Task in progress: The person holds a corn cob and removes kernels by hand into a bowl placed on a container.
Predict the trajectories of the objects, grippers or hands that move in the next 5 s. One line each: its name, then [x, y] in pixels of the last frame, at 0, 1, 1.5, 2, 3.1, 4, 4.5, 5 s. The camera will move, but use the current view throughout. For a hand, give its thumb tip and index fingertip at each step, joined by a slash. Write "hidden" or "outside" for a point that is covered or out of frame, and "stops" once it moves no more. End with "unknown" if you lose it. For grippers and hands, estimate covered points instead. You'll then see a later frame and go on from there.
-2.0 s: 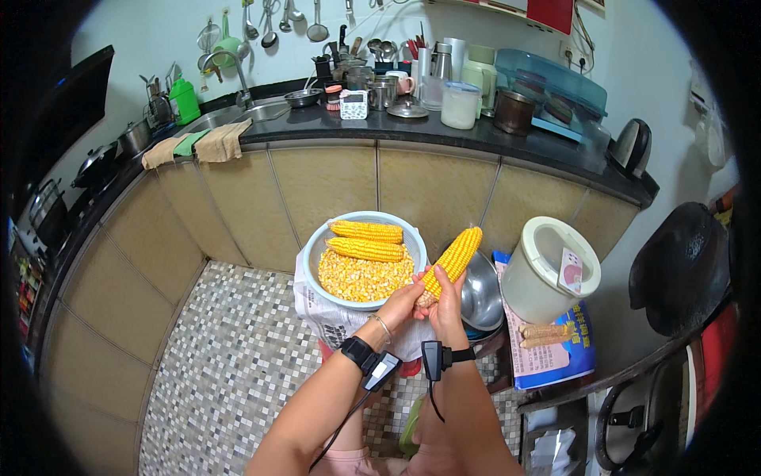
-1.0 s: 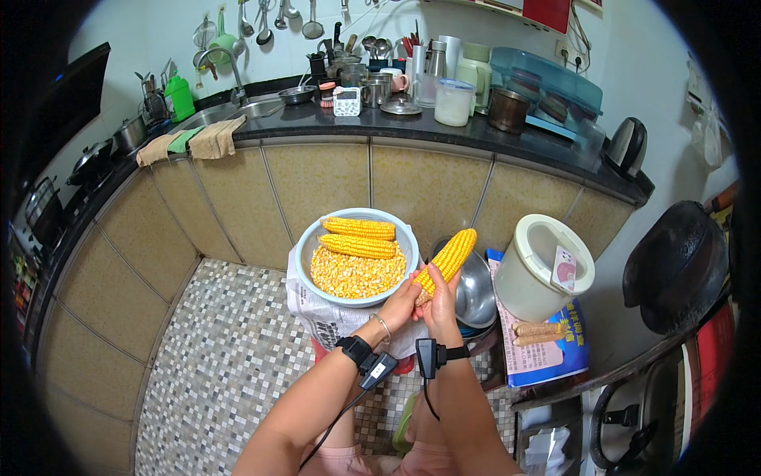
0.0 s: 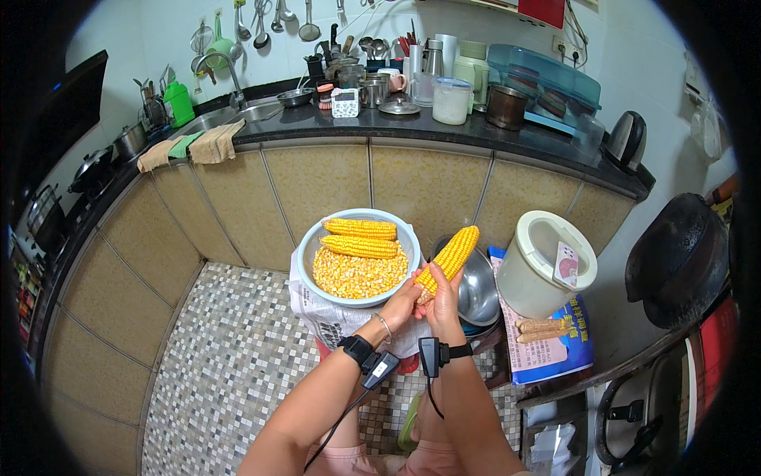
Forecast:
left hand: [420, 283]/[425, 272] [422, 289]/[415, 285] [419, 285]/[413, 284] [363, 261]/[358, 267] [415, 283]/[411, 294] [420, 281]/[422, 293] [414, 276]/[421, 294] [409, 278]/[423, 302]
right hand: [431, 266]/[448, 257] [432, 267]/[453, 256] [430, 268]/[450, 255] [464, 266]/[438, 262] [446, 262]/[438, 261] [443, 262]/[440, 262] [432, 265]/[438, 262] [429, 267]/[437, 260]

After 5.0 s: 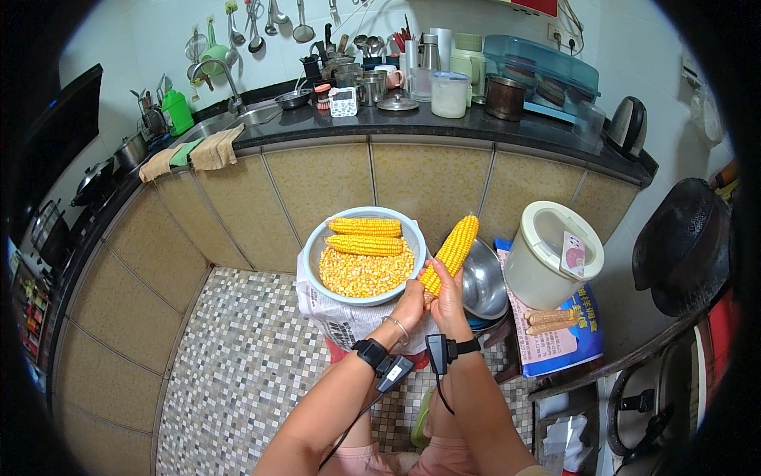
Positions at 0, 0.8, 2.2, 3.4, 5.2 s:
left hand: [415, 274]/[430, 298] [428, 286]/[420, 285] [376, 261]/[374, 272] [421, 274]/[431, 282] [428, 284]/[424, 280]
right hand: [434, 262]/[443, 255] [442, 260]/[447, 256] [466, 252]/[439, 253] [438, 263]/[438, 261] [444, 262]/[445, 259]

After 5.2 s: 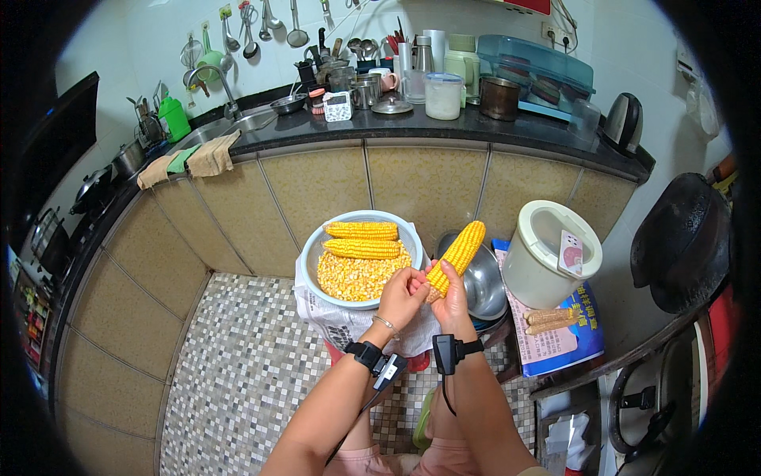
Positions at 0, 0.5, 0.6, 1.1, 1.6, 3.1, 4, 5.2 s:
left hand: [426, 287]/[422, 283] [416, 278]/[415, 282] [403, 274]/[401, 277] [354, 274]/[347, 277] [351, 265]/[346, 268] [422, 274]/[431, 284] [428, 286]/[422, 283] [394, 267]/[404, 277]
right hand: [442, 264]/[443, 261] [443, 263]/[441, 261] [445, 263]/[442, 261] [446, 262]/[442, 260] [444, 263]/[441, 260] [434, 265]/[440, 261] [436, 265]/[447, 258] [464, 257]/[434, 258]

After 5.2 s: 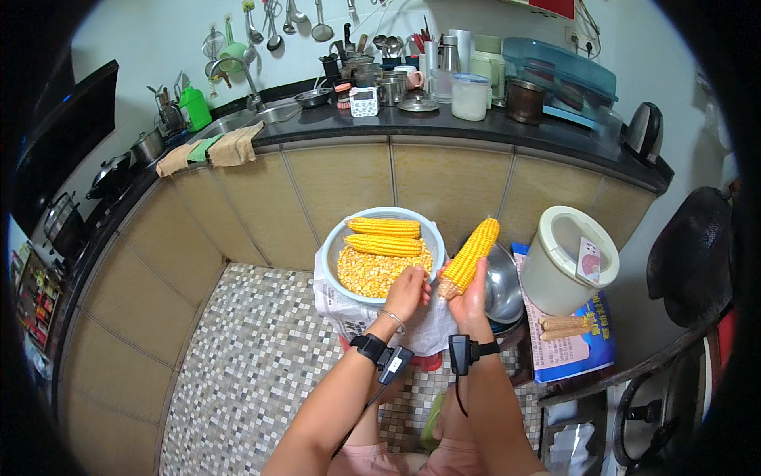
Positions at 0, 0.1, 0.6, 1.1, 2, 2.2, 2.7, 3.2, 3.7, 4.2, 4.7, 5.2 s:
left hand: [416, 266]/[425, 276] [431, 268]/[443, 275] [440, 272]/[446, 286] [440, 276]/[450, 283] [441, 278]/[444, 282] [444, 284]/[438, 283] [442, 284]/[438, 282] [387, 261]/[380, 271] [433, 276]/[430, 287] [447, 279]/[444, 293] [444, 275]/[451, 296] [442, 277]/[448, 300]
right hand: [485, 259]/[456, 259] [483, 259]/[456, 258] [473, 261]/[460, 261] [456, 266]/[461, 262] [461, 264]/[460, 263] [460, 265]/[465, 262] [455, 267]/[463, 261] [466, 264]/[462, 262] [458, 265]/[457, 263] stops

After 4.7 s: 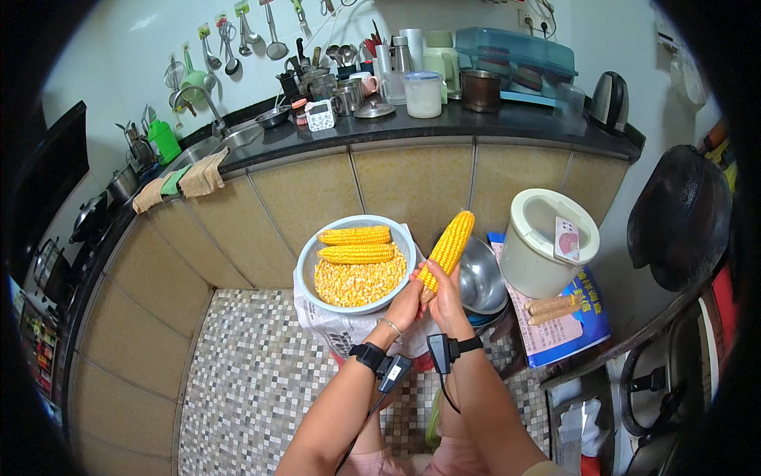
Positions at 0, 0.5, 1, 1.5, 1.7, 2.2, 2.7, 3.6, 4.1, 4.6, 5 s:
yellow corn cob: [447, 250] [443, 251] [448, 254] [443, 255] [444, 254] [445, 254] [442, 256] [428, 251] [441, 254] stops
left hand: [417, 276]/[427, 296] [415, 278]/[424, 300] [420, 284]/[412, 288] [416, 284]/[409, 283] [412, 279]/[408, 281] [356, 274]/[350, 282] [395, 276]/[397, 285] [408, 276]/[420, 285] [412, 277]/[425, 290] [414, 274]/[429, 274] [419, 285]/[413, 281]
right hand: [429, 263]/[439, 254] [426, 263]/[437, 254] [431, 263]/[439, 255] [426, 265]/[437, 255] [427, 263]/[438, 252] [433, 261]/[440, 253] [454, 255]/[432, 257] [421, 265]/[413, 265] [424, 267]/[433, 259] stops

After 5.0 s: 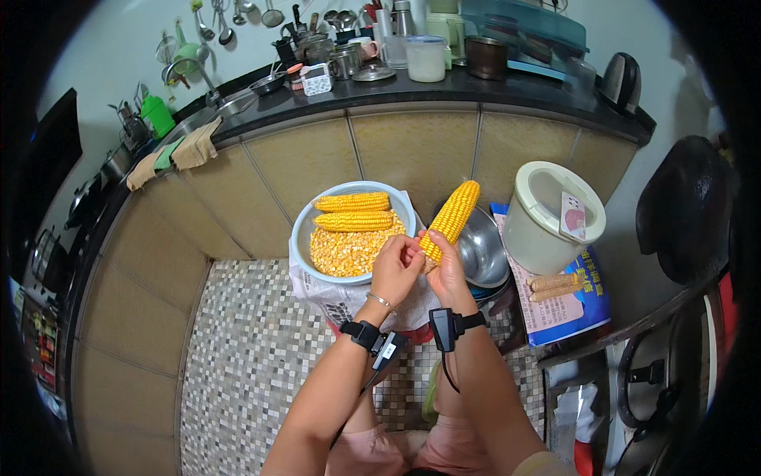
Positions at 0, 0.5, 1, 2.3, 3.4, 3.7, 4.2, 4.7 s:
left hand: [422, 255]/[416, 251] [422, 252]/[418, 251] [376, 243]/[372, 247] [435, 252]/[426, 252] [428, 254]/[424, 254] [427, 258]/[420, 261] [425, 262]/[419, 254] [397, 245]/[392, 248]

